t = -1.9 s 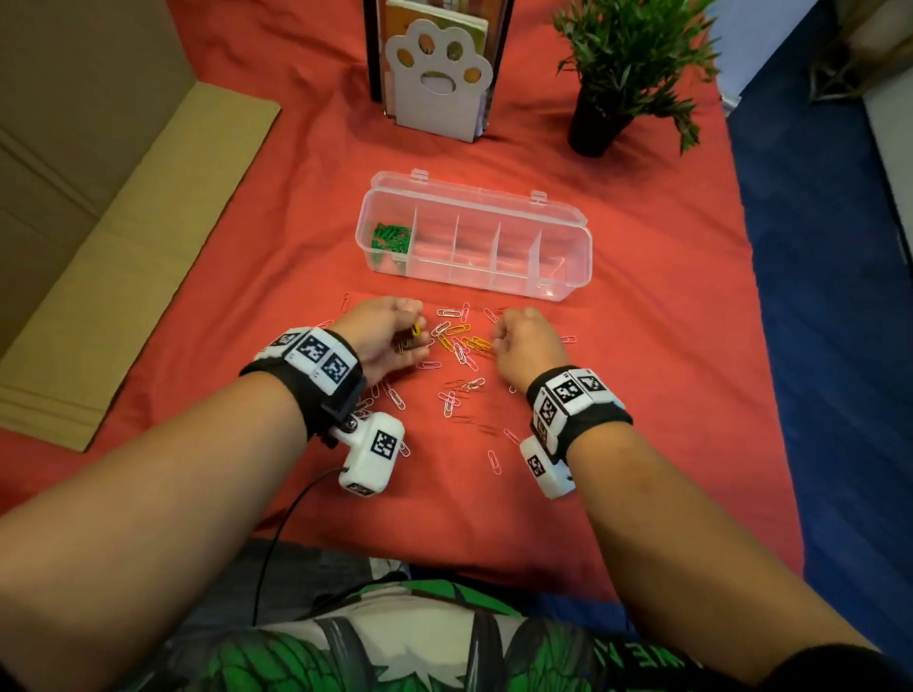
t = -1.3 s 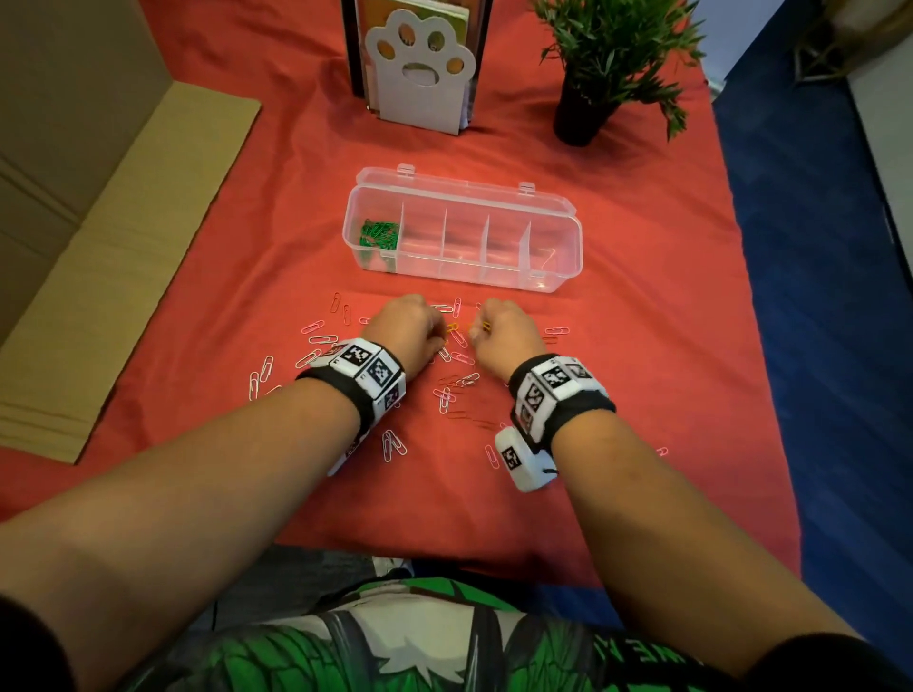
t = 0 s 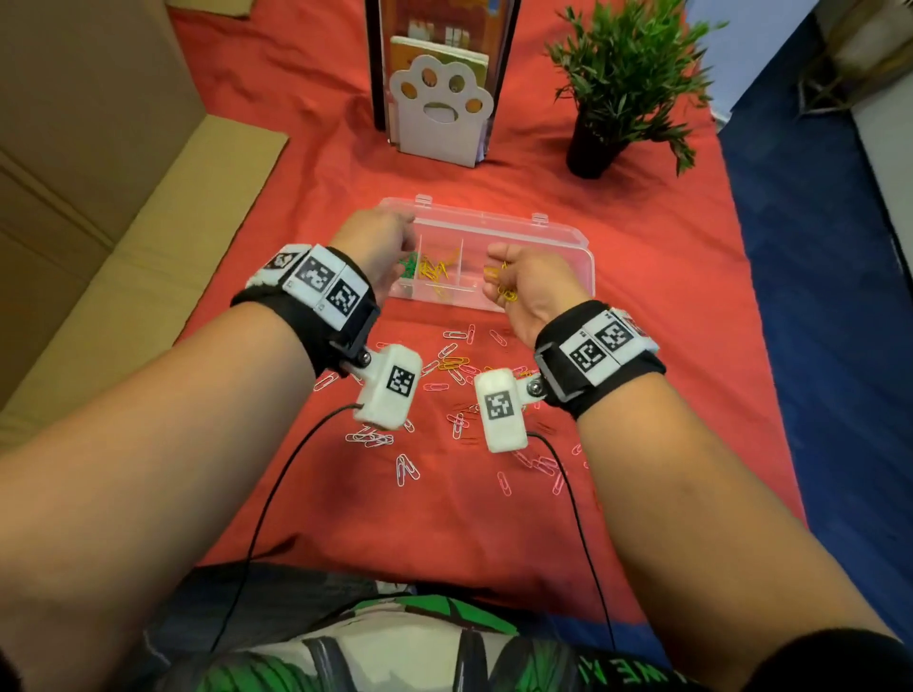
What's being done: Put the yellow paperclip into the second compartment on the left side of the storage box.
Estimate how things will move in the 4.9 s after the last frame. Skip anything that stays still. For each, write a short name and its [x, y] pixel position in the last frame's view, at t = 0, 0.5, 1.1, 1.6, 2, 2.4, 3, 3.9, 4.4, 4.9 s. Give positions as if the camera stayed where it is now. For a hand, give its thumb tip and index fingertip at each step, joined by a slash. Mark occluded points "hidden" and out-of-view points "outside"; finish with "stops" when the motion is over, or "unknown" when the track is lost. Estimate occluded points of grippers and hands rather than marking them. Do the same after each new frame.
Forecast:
few yellow paperclips: hidden [451, 365] [451, 365] [451, 365] [451, 361] [451, 357] [450, 368] [442, 373] [448, 330] [454, 280]
few yellow paperclips: hidden hidden hidden [572, 391] [526, 381] [555, 389] [520, 382] [527, 380] [536, 367] [548, 350]
left hand: [412, 234]/[419, 224] [400, 351]/[408, 344] [406, 378]/[405, 366] [421, 356]/[433, 353] [451, 363]/[462, 349] [441, 354]/[442, 360] [464, 331]/[459, 342] [430, 371]/[437, 368] [434, 379]/[420, 376] [448, 270]/[453, 282]
right hand: [501, 286]/[487, 254] [494, 276]/[465, 258] [514, 388]/[490, 364] [563, 376]/[556, 374] [522, 395]/[539, 386] [552, 384]/[557, 379] [542, 383]/[524, 379] [549, 375]/[546, 368] [528, 374]/[531, 356] [545, 323]/[536, 324]

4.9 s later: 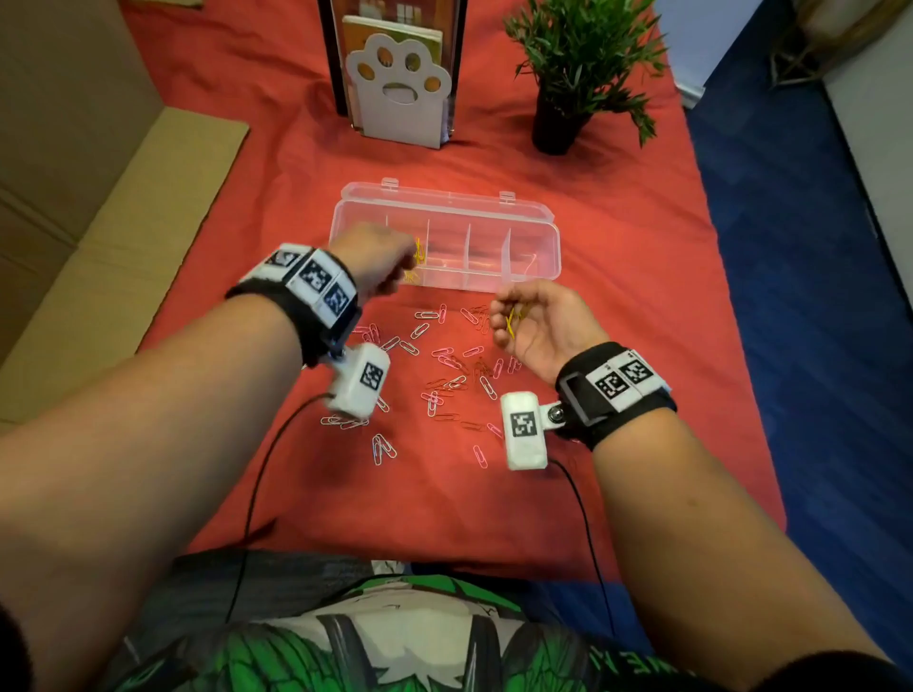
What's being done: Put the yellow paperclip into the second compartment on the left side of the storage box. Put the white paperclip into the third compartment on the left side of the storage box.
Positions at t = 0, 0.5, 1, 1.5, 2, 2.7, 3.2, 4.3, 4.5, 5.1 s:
few yellow paperclips: [512, 321] [493, 259] hidden hidden hidden hidden hidden hidden hidden hidden
bunch of white paperclips: hidden hidden [342, 417] [346, 416] [341, 388] hidden hidden hidden [253, 391] [263, 375]
bunch of white paperclips: hidden hidden hidden hidden hidden [399, 408] hidden hidden hidden [399, 342]
left hand: [411, 248]/[415, 259] [389, 217]/[404, 214] [341, 371]/[350, 361] [354, 431]/[350, 400] [339, 397]/[343, 387] [325, 374]/[322, 377] [345, 373]/[337, 379] [315, 377]/[326, 385] [252, 358]/[256, 370] [275, 385]/[257, 400]
right hand: [508, 295]/[499, 296] [507, 266]/[476, 248] [428, 248]/[395, 213] [427, 404]/[442, 383] [425, 385]/[430, 385] [399, 394]/[385, 395] [390, 391]/[388, 370] [403, 349]/[393, 334] [410, 352]/[400, 339] [408, 349]/[398, 350]

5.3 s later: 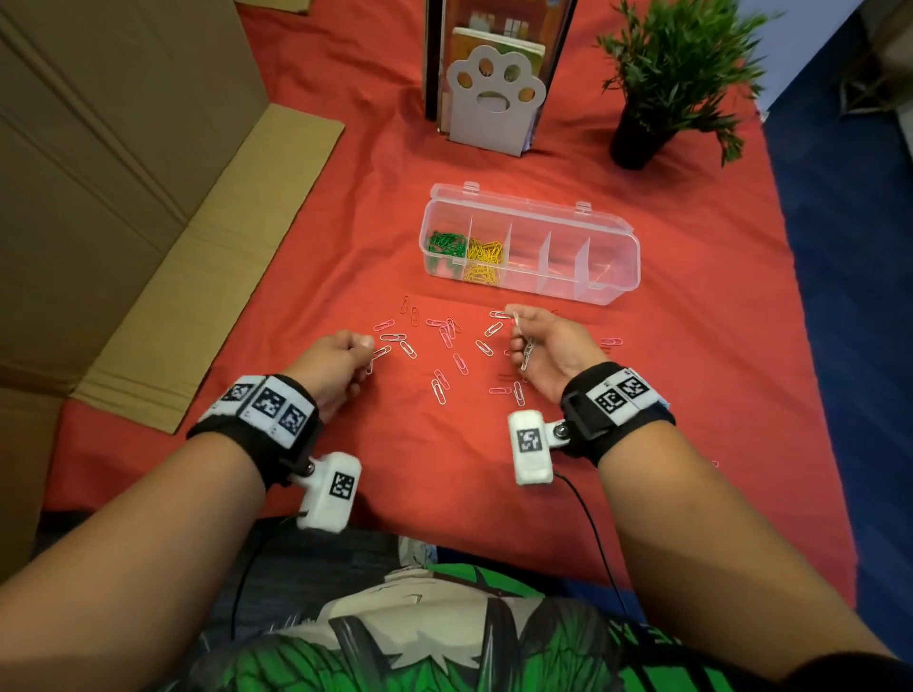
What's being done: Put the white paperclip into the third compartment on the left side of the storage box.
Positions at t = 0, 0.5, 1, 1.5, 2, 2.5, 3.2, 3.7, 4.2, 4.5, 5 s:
bunch of white paperclips: [369, 362] [377, 352] [385, 340] [394, 328] [517, 242] [523, 263] stops
bunch of white paperclips: [525, 351] [507, 344] [490, 338] [561, 314] [634, 348] [556, 208] hidden hidden hidden hidden hidden
small bunch of white paperclips: hidden hidden hidden hidden hidden hidden [390, 339] [402, 341] [402, 347] [411, 355] hidden
small bunch of white paperclips: hidden hidden hidden hidden hidden hidden hidden hidden hidden [513, 388] [598, 408]
left hand: [371, 341]/[373, 353] [341, 311]/[356, 333] [355, 352]/[332, 359] [409, 310]/[422, 313] [551, 216]/[542, 219] [411, 300]/[418, 292] [390, 351]/[390, 330] [389, 330]/[398, 325] [397, 344]/[413, 344] [416, 325]/[418, 341] [426, 344]/[415, 350]
right hand: [516, 330]/[507, 312] [487, 342]/[497, 320] [488, 345]/[485, 344] [559, 319]/[552, 301] [635, 327]/[623, 319] [547, 214]/[525, 214] [510, 320]/[493, 306] [454, 373]/[447, 376] [468, 395]/[456, 374] [515, 382]/[504, 383] [600, 404]/[589, 383]

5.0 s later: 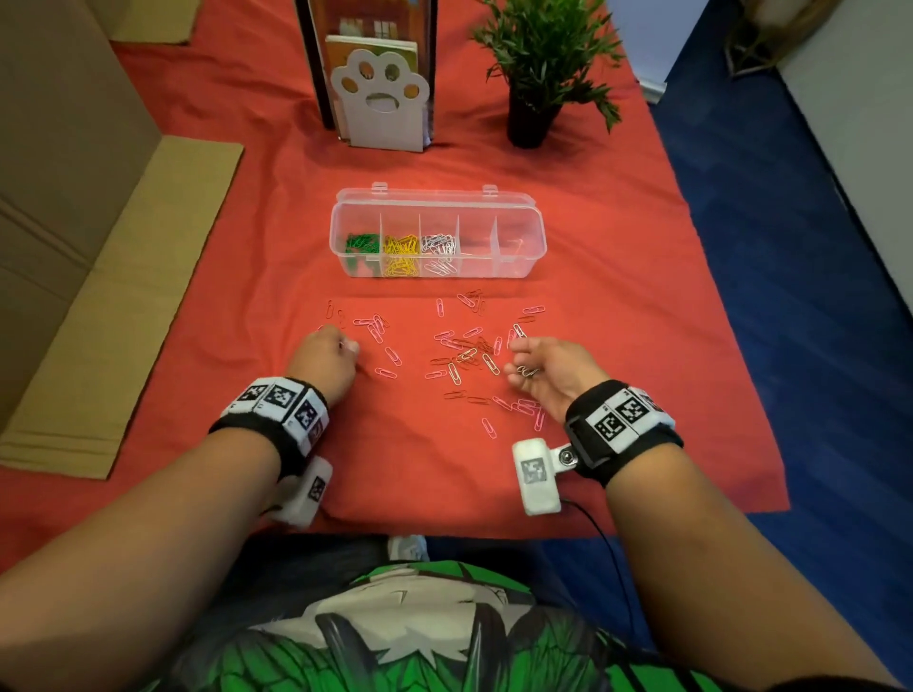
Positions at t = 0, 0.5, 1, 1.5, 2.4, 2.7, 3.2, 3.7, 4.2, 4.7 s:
small bunch of white paperclips: hidden hidden hidden [443, 378] hidden hidden hidden hidden [483, 370] [481, 355]
small bunch of white paperclips: [525, 371] [523, 358] [521, 345] [519, 334] [509, 324] [523, 334] [540, 337] [557, 339] [574, 341] [595, 394]
left hand: [352, 341]/[345, 350] [458, 345]/[447, 358] [448, 363]/[455, 359] [445, 377]/[431, 369] [469, 328]/[458, 345] [437, 353]/[440, 350] [449, 370]/[453, 363] [449, 371]/[440, 383] [476, 369]/[481, 361] [474, 355]/[470, 363]
right hand: [527, 367]/[512, 348] [493, 366]/[502, 355] [496, 366]/[504, 349] [524, 340]/[508, 329] [511, 330]/[509, 329] [518, 329]/[504, 312] [495, 336]/[476, 339] [480, 357]/[473, 343] [563, 349]/[550, 324] [586, 372]/[572, 361]

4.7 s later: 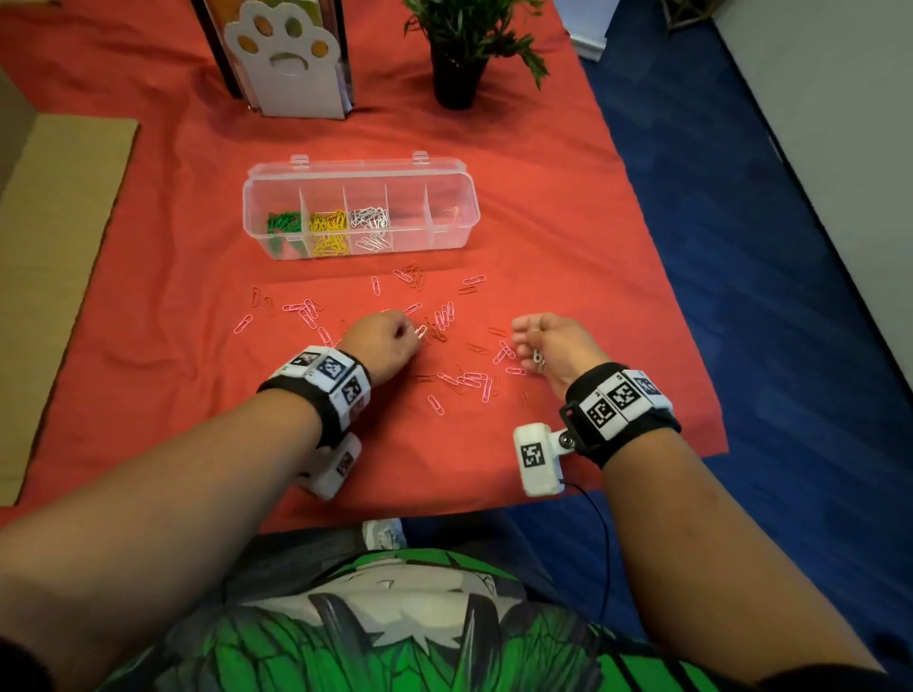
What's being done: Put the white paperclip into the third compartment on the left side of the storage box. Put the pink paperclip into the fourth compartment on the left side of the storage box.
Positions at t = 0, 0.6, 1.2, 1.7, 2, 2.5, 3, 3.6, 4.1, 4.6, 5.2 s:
small bunch of white paperclips: [421, 331] [343, 283] hidden hidden hidden hidden hidden hidden hidden hidden hidden
small bunch of white paperclips: [538, 360] [443, 274] [457, 243] hidden hidden hidden hidden hidden hidden hidden hidden
bunch of pink paperclips: hidden hidden hidden hidden hidden hidden hidden hidden [240, 324] [249, 327] [259, 331]
bunch of pink paperclips: hidden hidden hidden hidden hidden hidden hidden hidden hidden [307, 307] [344, 306]
left hand: [413, 331]/[411, 340] [345, 256]/[376, 255] [352, 161]/[361, 159] [290, 285]/[296, 275] [300, 352]/[312, 335] [315, 355]/[326, 346] [265, 315]/[270, 306] [292, 311]/[294, 308] [232, 311]/[238, 300] [246, 319]/[239, 320] [258, 310]/[266, 304]
right hand: [528, 339]/[512, 329] [452, 272]/[423, 251] [462, 247]/[445, 223] [376, 200]/[343, 165] [411, 274]/[395, 282] [408, 347]/[384, 333] [383, 283]/[375, 288] [382, 283]/[374, 275] [361, 299]/[359, 291] [318, 306]/[319, 302] [347, 300]/[338, 298]

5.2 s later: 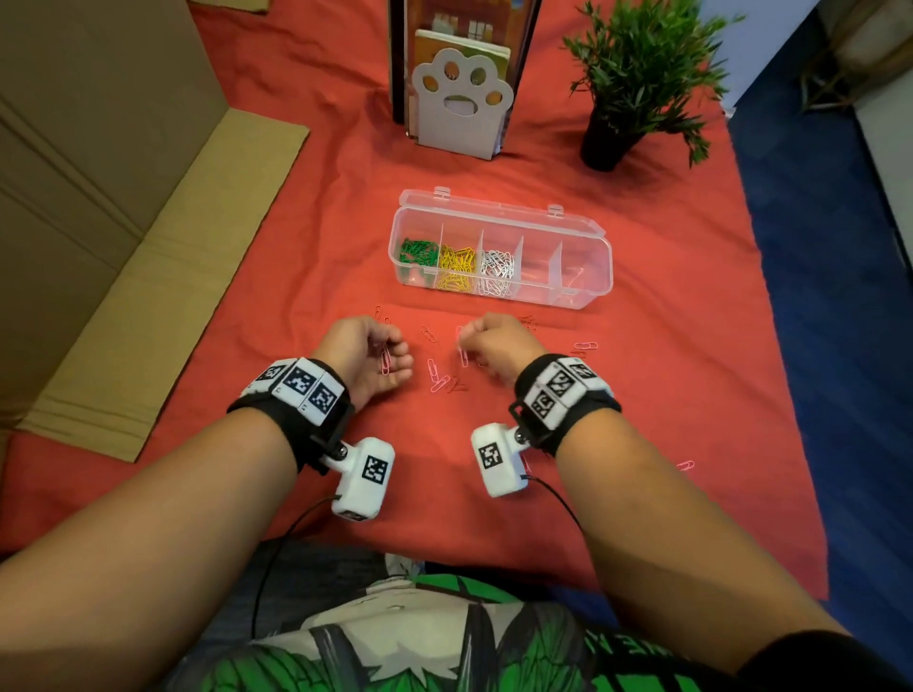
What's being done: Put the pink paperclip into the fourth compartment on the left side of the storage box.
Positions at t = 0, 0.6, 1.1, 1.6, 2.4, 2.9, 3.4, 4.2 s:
bunch of pink paperclips: [385, 358] [433, 378] [433, 377] [428, 359] [442, 374] hidden hidden [512, 333]
bunch of pink paperclips: [462, 348] [488, 363] [534, 367] [587, 372] [594, 377] [598, 381] hidden hidden
left hand: [387, 336]/[399, 335] [430, 368]/[417, 361] [430, 373]/[419, 372] [436, 338]/[443, 332] [440, 374]/[433, 388] [509, 319]/[506, 347] [497, 375]/[508, 366] [516, 310]/[539, 311]
right hand: [464, 342]/[459, 340] [498, 365]/[496, 358] [501, 360]/[503, 358] [584, 350]/[574, 340] [563, 372]/[566, 357] [584, 355]/[588, 364] [567, 381]/[571, 361] [601, 324]/[602, 324]

